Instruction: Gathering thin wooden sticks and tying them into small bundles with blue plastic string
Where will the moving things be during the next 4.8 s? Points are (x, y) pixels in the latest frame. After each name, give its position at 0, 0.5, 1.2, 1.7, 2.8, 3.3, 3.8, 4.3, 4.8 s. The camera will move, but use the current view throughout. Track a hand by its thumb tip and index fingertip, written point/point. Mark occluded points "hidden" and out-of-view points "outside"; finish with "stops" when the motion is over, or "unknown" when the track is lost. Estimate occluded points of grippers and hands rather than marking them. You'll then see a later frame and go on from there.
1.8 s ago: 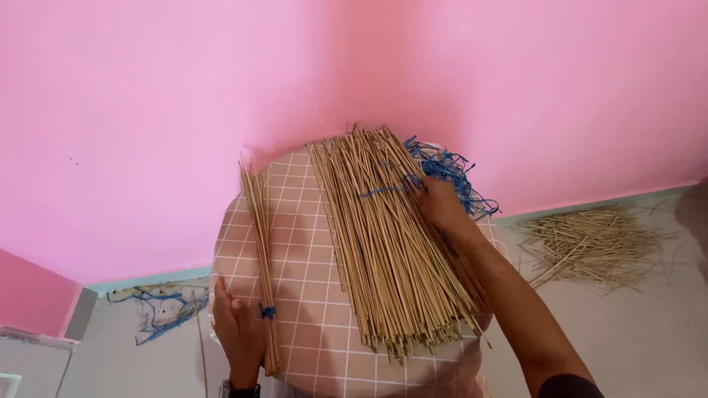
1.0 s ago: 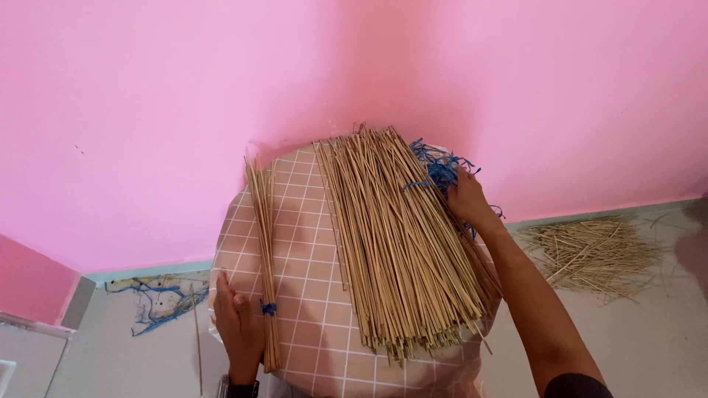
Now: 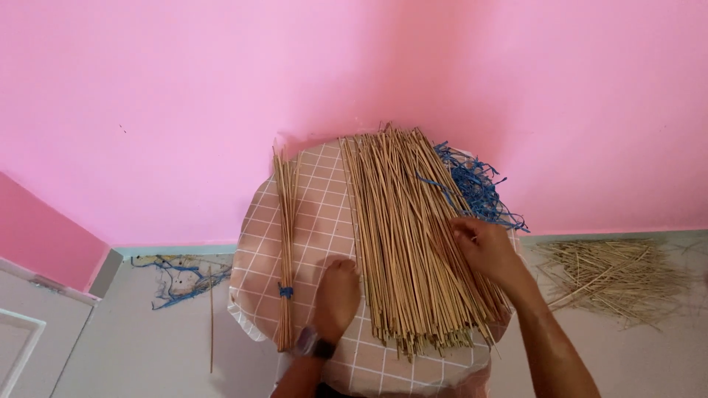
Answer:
handful of thin wooden sticks: (356, 238) (356, 238) (352, 241) (354, 242) (367, 241) (472, 171) (378, 186) (363, 189) (442, 228)
left hand: (353, 274)/(355, 268) (358, 310)/(361, 292) (362, 255)/(356, 263) (358, 253)/(359, 255) (366, 263)/(370, 277) (390, 282)/(395, 268) (362, 296)/(350, 301) (357, 297)/(353, 273) (377, 252)/(366, 255)
right hand: (459, 236)/(451, 222) (417, 274)/(427, 254) (395, 280)/(419, 252) (373, 287)/(369, 267) (379, 246)/(387, 219) (427, 210)/(411, 232) (334, 250)/(339, 254) (332, 268)/(332, 272) (438, 227)/(421, 237)

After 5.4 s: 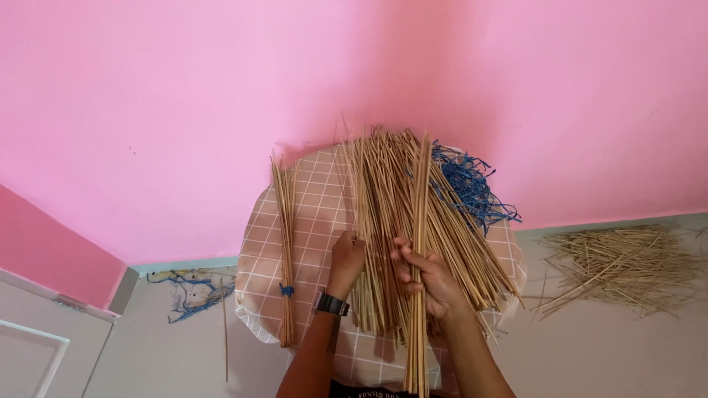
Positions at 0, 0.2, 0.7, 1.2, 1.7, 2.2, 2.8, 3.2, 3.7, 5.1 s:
handful of thin wooden sticks: (419, 260) (408, 258) (401, 249) (434, 186) (353, 190) (376, 194) (360, 190) (379, 200) (400, 191) (397, 189)
left hand: (361, 238)/(363, 240) (359, 233)/(369, 234) (392, 269)/(399, 240) (247, 307)/(265, 283) (189, 327)/(188, 308) (205, 320)/(210, 304) (375, 300)/(373, 286) (387, 309)/(378, 315) (332, 290)/(353, 292) (356, 278)/(362, 268)
right hand: (407, 245)/(399, 242) (394, 253)/(385, 243) (389, 238)/(380, 239) (370, 231)/(377, 230) (315, 254)/(322, 243) (329, 257)/(332, 252) (341, 222)/(343, 227) (367, 204)/(366, 227) (397, 182)/(388, 205) (365, 234)/(363, 252)

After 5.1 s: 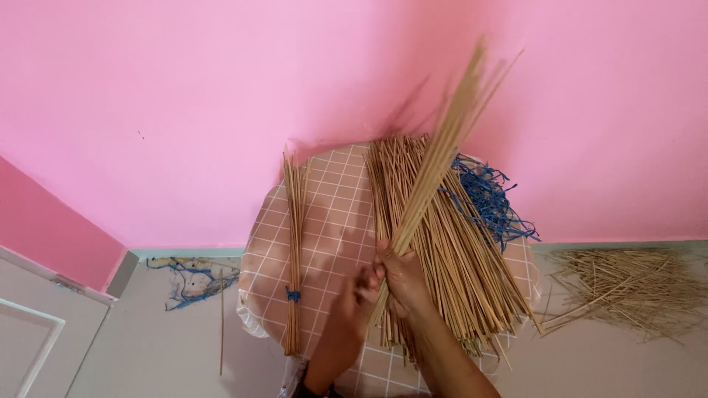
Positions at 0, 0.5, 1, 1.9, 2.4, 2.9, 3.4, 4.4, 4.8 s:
handful of thin wooden sticks: (420, 199) (386, 226) (375, 244) (371, 248) (385, 265) (381, 274) (378, 275) (384, 274) (385, 275)
small bunch of thin wooden sticks: hidden hidden hidden hidden (341, 247) (343, 265) (346, 271) (338, 277) (341, 277)
left hand: (373, 289)/(377, 277) (362, 285)/(372, 302) (363, 222)/(361, 227) (361, 227)/(360, 234) (342, 236)/(340, 241) (346, 276)/(345, 269) (340, 286)/(343, 279) (339, 271)/(338, 262) (344, 273)/(339, 267)
right hand: (383, 242)/(379, 261) (378, 221)/(375, 234) (368, 239)/(367, 250) (363, 254)/(370, 260) (370, 261)/(367, 268) (368, 277)/(368, 283) (366, 288)/(360, 287) (375, 284)/(366, 281) (374, 285)/(365, 279)

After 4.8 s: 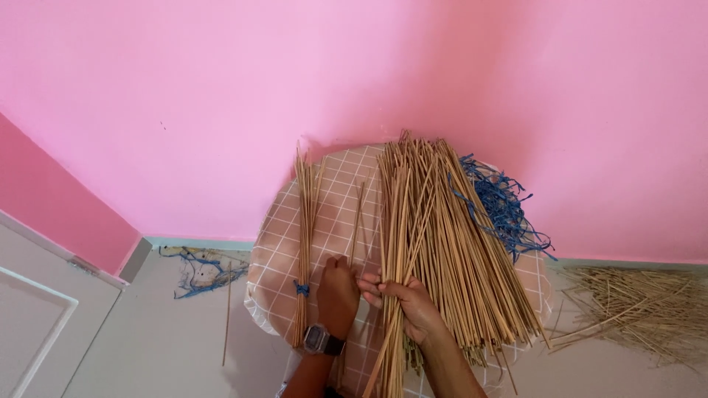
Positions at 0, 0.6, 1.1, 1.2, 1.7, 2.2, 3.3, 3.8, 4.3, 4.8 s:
left hand: (353, 273)/(348, 266) (375, 268)/(375, 274) (350, 256)/(351, 259) (350, 264)/(350, 260) (361, 264)/(345, 259) (373, 267)/(381, 264) (343, 241)/(345, 241) (345, 260)/(347, 259) (373, 254)/(372, 256) (379, 276)/(375, 283)
right hand: (383, 287)/(374, 280) (378, 279)/(371, 286) (385, 278)/(375, 277) (384, 278)/(375, 277) (383, 293)/(372, 275) (379, 283)/(382, 283) (384, 283)/(381, 286) (382, 282)/(378, 283) (379, 285)/(376, 289) (378, 289)/(374, 295)

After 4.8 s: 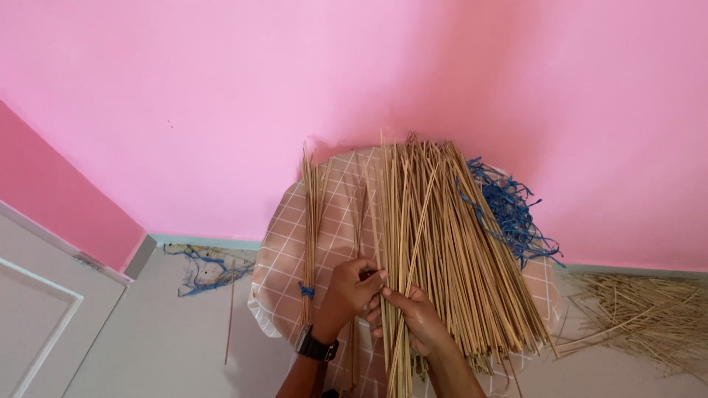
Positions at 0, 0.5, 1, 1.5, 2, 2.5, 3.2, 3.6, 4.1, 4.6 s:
left hand: (385, 277)/(382, 284) (348, 254)/(348, 259) (359, 276)/(352, 267) (373, 272)/(373, 266) (379, 259)/(375, 269) (337, 230)/(339, 241) (354, 244)/(351, 239) (384, 274)/(381, 274) (344, 242)/(343, 241) (359, 260)/(349, 255)
right hand: (383, 290)/(379, 295) (388, 286)/(376, 281) (387, 283)/(378, 277) (386, 284)/(382, 284) (384, 290)/(386, 293) (383, 284)/(384, 289) (382, 286)/(381, 286) (383, 285)/(386, 289) (387, 279)/(379, 283) (388, 283)/(381, 278)

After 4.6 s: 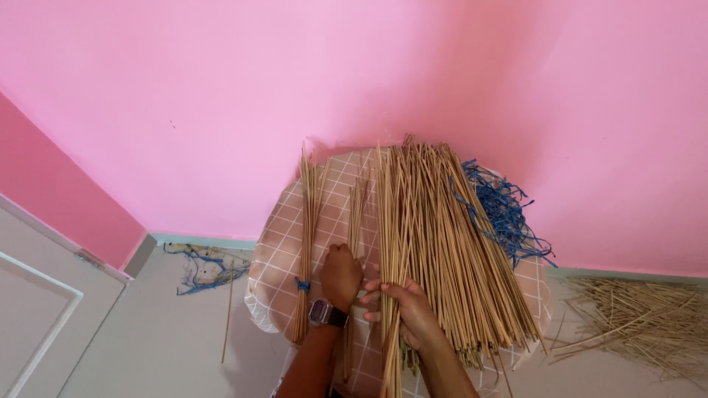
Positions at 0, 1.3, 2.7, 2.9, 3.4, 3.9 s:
left hand: (357, 261)/(348, 256) (354, 237)/(359, 237) (383, 250)/(377, 254) (372, 245)/(368, 255) (345, 238)/(341, 246) (358, 261)/(350, 259)

